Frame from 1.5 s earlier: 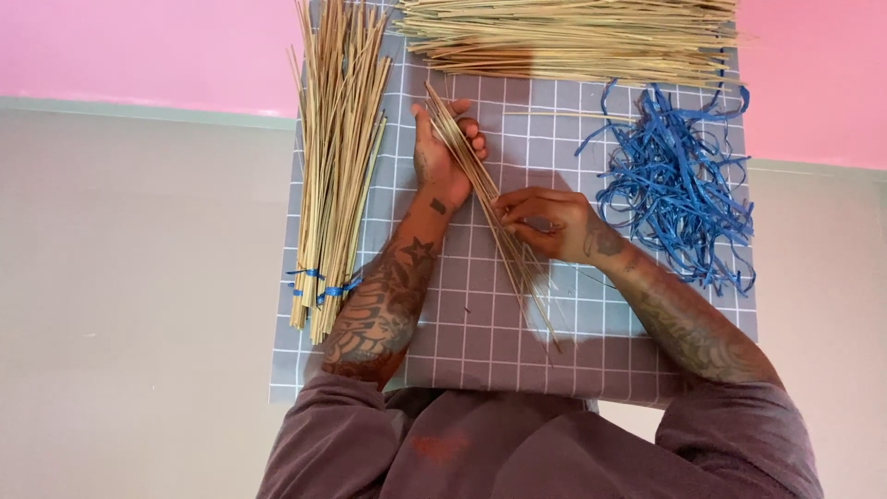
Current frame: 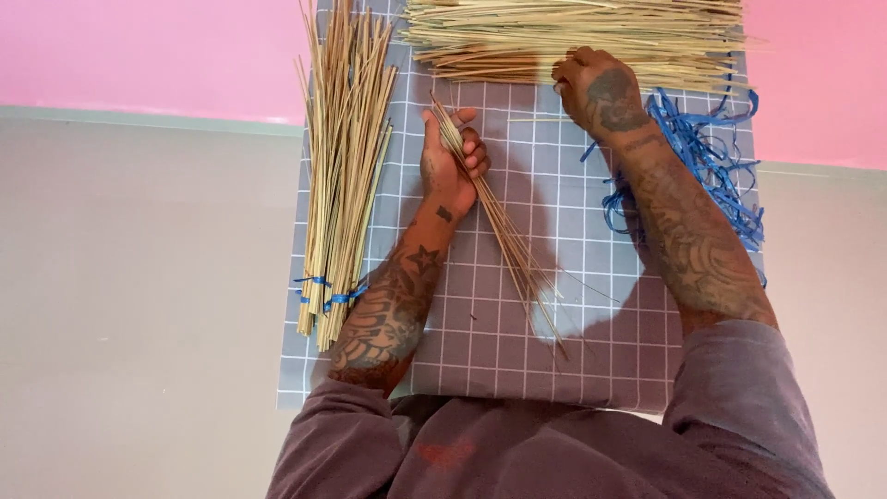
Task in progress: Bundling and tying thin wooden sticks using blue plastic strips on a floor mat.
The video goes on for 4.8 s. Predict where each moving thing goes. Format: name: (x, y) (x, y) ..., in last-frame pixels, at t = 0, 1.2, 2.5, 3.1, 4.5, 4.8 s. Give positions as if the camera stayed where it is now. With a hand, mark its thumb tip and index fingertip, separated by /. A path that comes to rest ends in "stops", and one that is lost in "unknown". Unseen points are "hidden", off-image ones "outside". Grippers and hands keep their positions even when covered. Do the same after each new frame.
right hand: (564, 84)/(557, 71) (520, 138)/(521, 129) (531, 78)/(532, 76) (532, 80)/(530, 76) (524, 61)/(524, 48) (532, 30)/(533, 17)

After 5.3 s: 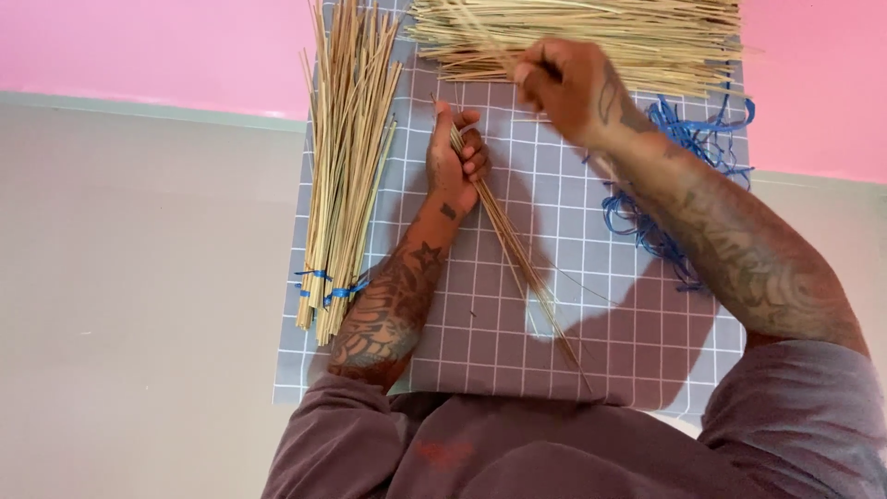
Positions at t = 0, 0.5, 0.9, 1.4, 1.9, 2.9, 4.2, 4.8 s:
few thin wooden sticks: (534, 86) (539, 196) (541, 218) (554, 217) (543, 213) (534, 224) hidden hidden
left hand: (441, 107)/(472, 118) (467, 109)/(475, 124) (477, 115)/(480, 125) (472, 113)/(484, 120) (461, 120)/(471, 124) (466, 124)/(474, 123) (442, 110)/(476, 115) (453, 111)/(469, 114)
right hand: (518, 73)/(518, 83) (500, 139)/(498, 146) (503, 146)/(501, 158) (520, 143)/(517, 154) (514, 149)/(514, 160) (519, 152)/(519, 164) (526, 217)/(530, 216) (562, 81)/(558, 69)

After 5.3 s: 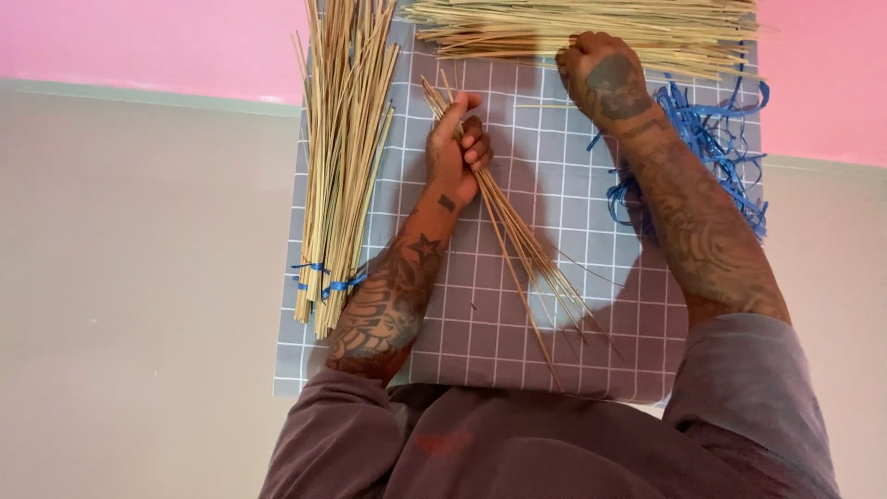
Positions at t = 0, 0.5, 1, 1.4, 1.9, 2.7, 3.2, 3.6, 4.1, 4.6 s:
few thin wooden sticks: hidden hidden hidden (522, 125) (504, 155) (477, 173) (465, 227) (471, 120) (493, 152) (512, 177)
left hand: (456, 97)/(475, 101) (456, 99)/(475, 103) (459, 99)/(475, 103) (457, 98)/(481, 102) (467, 109)/(482, 110) (471, 111)/(484, 109) (452, 106)/(482, 111) (449, 110)/(470, 115) (439, 104)/(481, 111) (440, 100)/(481, 108)

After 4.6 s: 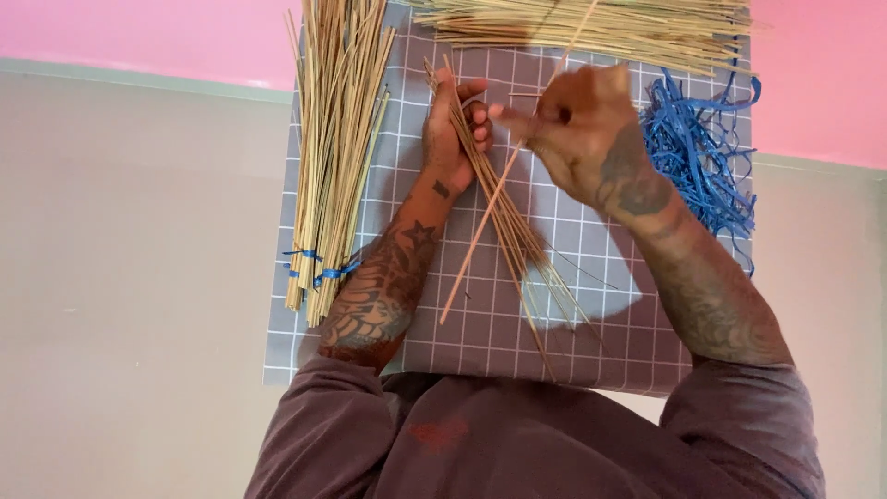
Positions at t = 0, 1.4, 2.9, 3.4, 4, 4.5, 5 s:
few thin wooden sticks: hidden hidden hidden hidden (576, 4) outside (561, 46)
left hand: (438, 77)/(480, 87) (474, 92)/(486, 90) (475, 86)/(486, 82) stops
right hand: (515, 129)/(495, 122) (489, 193)/(492, 153) (540, 26)/(545, 25) (548, 25)/(547, 7) (560, 10)/outside outside (548, 49)/(561, 57)

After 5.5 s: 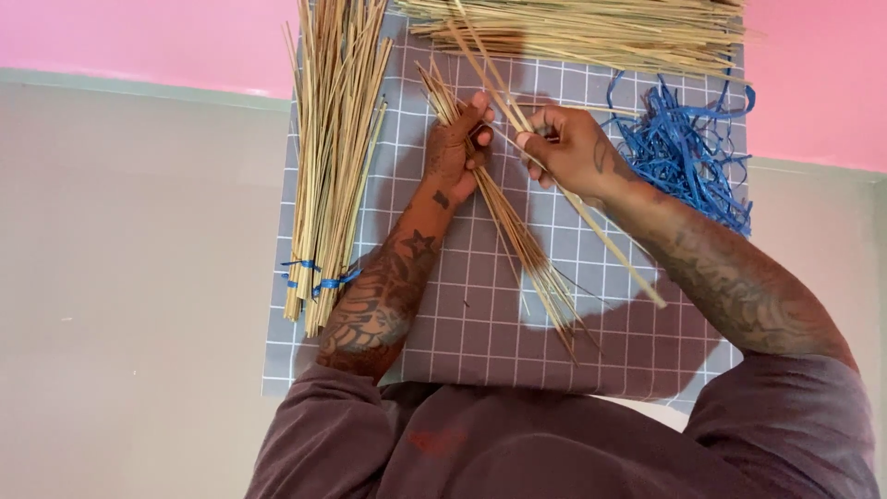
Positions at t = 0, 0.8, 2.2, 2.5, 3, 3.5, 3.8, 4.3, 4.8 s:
few thin wooden sticks: (543, 159) (645, 141) (527, 156) (534, 165) (531, 193) (539, 185) (532, 187) (518, 195) (531, 187)
left hand: (476, 101)/(479, 107) (475, 103)/(479, 101) (460, 93)/(480, 106) (456, 96)/(474, 102) (476, 107)/(483, 103) (480, 108)/(484, 103) (483, 112)/(486, 105) (467, 104)/(491, 109) (479, 114)/(495, 112)
right hand: (522, 141)/(528, 144) (616, 176)/(600, 159) (529, 149)/(509, 157) (529, 159)/(525, 159) (518, 171)/(519, 175) (524, 170)/(526, 175) (527, 169)/(525, 167) (495, 191)/(499, 185) (533, 191)/(531, 169)

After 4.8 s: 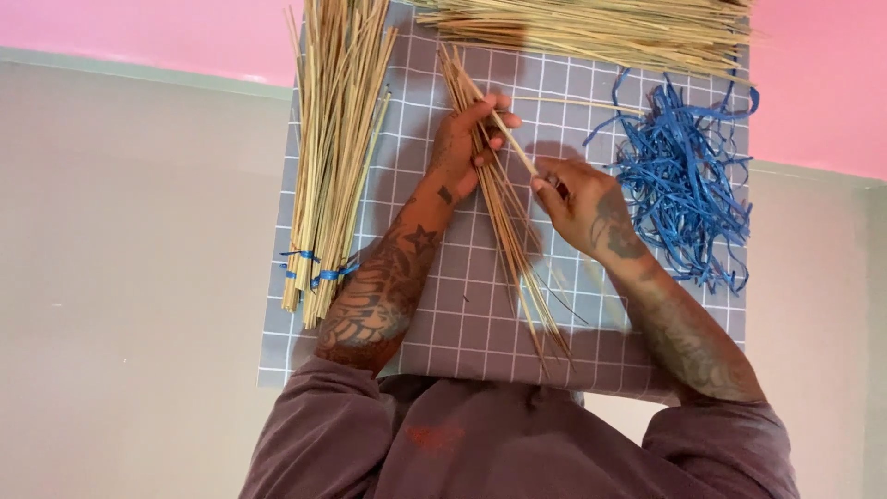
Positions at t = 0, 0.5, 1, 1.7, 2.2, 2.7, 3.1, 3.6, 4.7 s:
few thin wooden sticks: (538, 180) (560, 195) (541, 179) (545, 190) (540, 182) (535, 180) (529, 180) (504, 198) hidden
left hand: (487, 104)/(503, 102) (484, 106)/(494, 99) (490, 105)/(500, 103) (481, 96)/(507, 101) (450, 84)/(495, 106) (477, 96)/(488, 106) (462, 86)/(497, 95) (486, 103)/(493, 89) (474, 96)/(485, 84)
right hand: (539, 184)/(539, 161) (560, 177)/(550, 167) (513, 154)/(515, 163) (522, 159)/(528, 177) (517, 167)/(516, 187) (526, 171)/(517, 167) (519, 177)/(517, 180) (495, 200)/(504, 199) (541, 45)/(543, 40)

